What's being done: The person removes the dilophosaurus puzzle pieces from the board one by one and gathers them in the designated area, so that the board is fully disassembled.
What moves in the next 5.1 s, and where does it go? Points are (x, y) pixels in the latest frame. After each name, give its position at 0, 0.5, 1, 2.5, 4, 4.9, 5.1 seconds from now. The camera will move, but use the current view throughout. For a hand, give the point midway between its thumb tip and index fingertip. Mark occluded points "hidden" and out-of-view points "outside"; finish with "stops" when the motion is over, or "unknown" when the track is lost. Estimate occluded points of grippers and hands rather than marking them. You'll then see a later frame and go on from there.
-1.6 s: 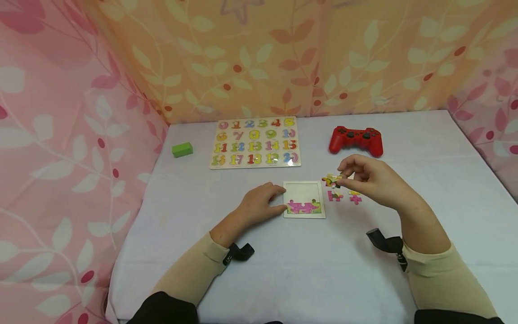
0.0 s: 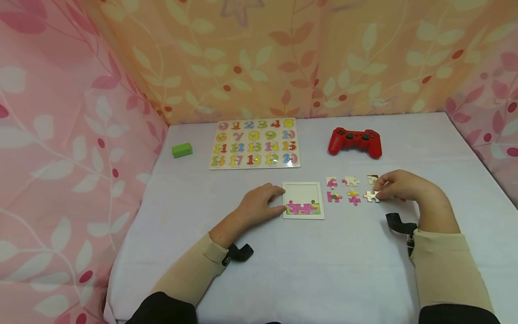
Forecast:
pink corner puzzle piece with green edge: (293, 209) (293, 209) (293, 209) (292, 208) (298, 200) (340, 191) (343, 202)
right hand: (376, 195) (377, 177) (367, 161) (288, 210) (293, 202) (332, 195) (338, 204)

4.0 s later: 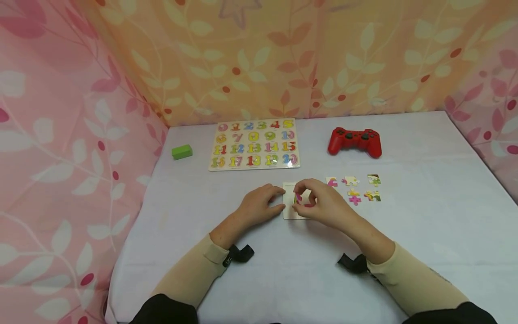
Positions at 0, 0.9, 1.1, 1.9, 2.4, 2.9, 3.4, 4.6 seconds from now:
pink corner puzzle piece with green edge: (298, 200) (339, 190) (343, 201) (336, 213) stops
right hand: (294, 202) (332, 194) (338, 204) (332, 217) (340, 207) (352, 182) (331, 174) (308, 213)

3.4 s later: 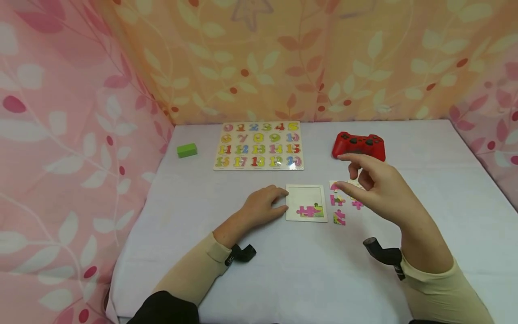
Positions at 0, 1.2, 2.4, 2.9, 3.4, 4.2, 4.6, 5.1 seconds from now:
pink puzzle piece: (307, 212) (307, 212) (305, 211) (305, 212) (304, 204) (350, 187) (369, 194) (364, 208)
right hand: (336, 176) (311, 215) (310, 215) (309, 215) (309, 205) (357, 186) (376, 193) (371, 207)

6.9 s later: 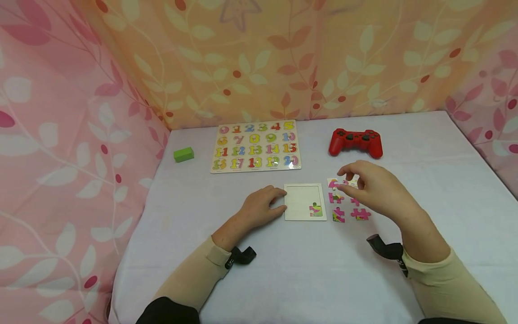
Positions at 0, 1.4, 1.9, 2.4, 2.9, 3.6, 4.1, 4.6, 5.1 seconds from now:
green and pink corner puzzle piece: (316, 211) (315, 210) (315, 210) (314, 207) (308, 209) (321, 193) (362, 190) (381, 210) (382, 217)
right hand: (339, 185) (314, 211) (316, 212) (313, 209) (306, 211) (322, 194) (368, 191) (387, 213) (385, 220)

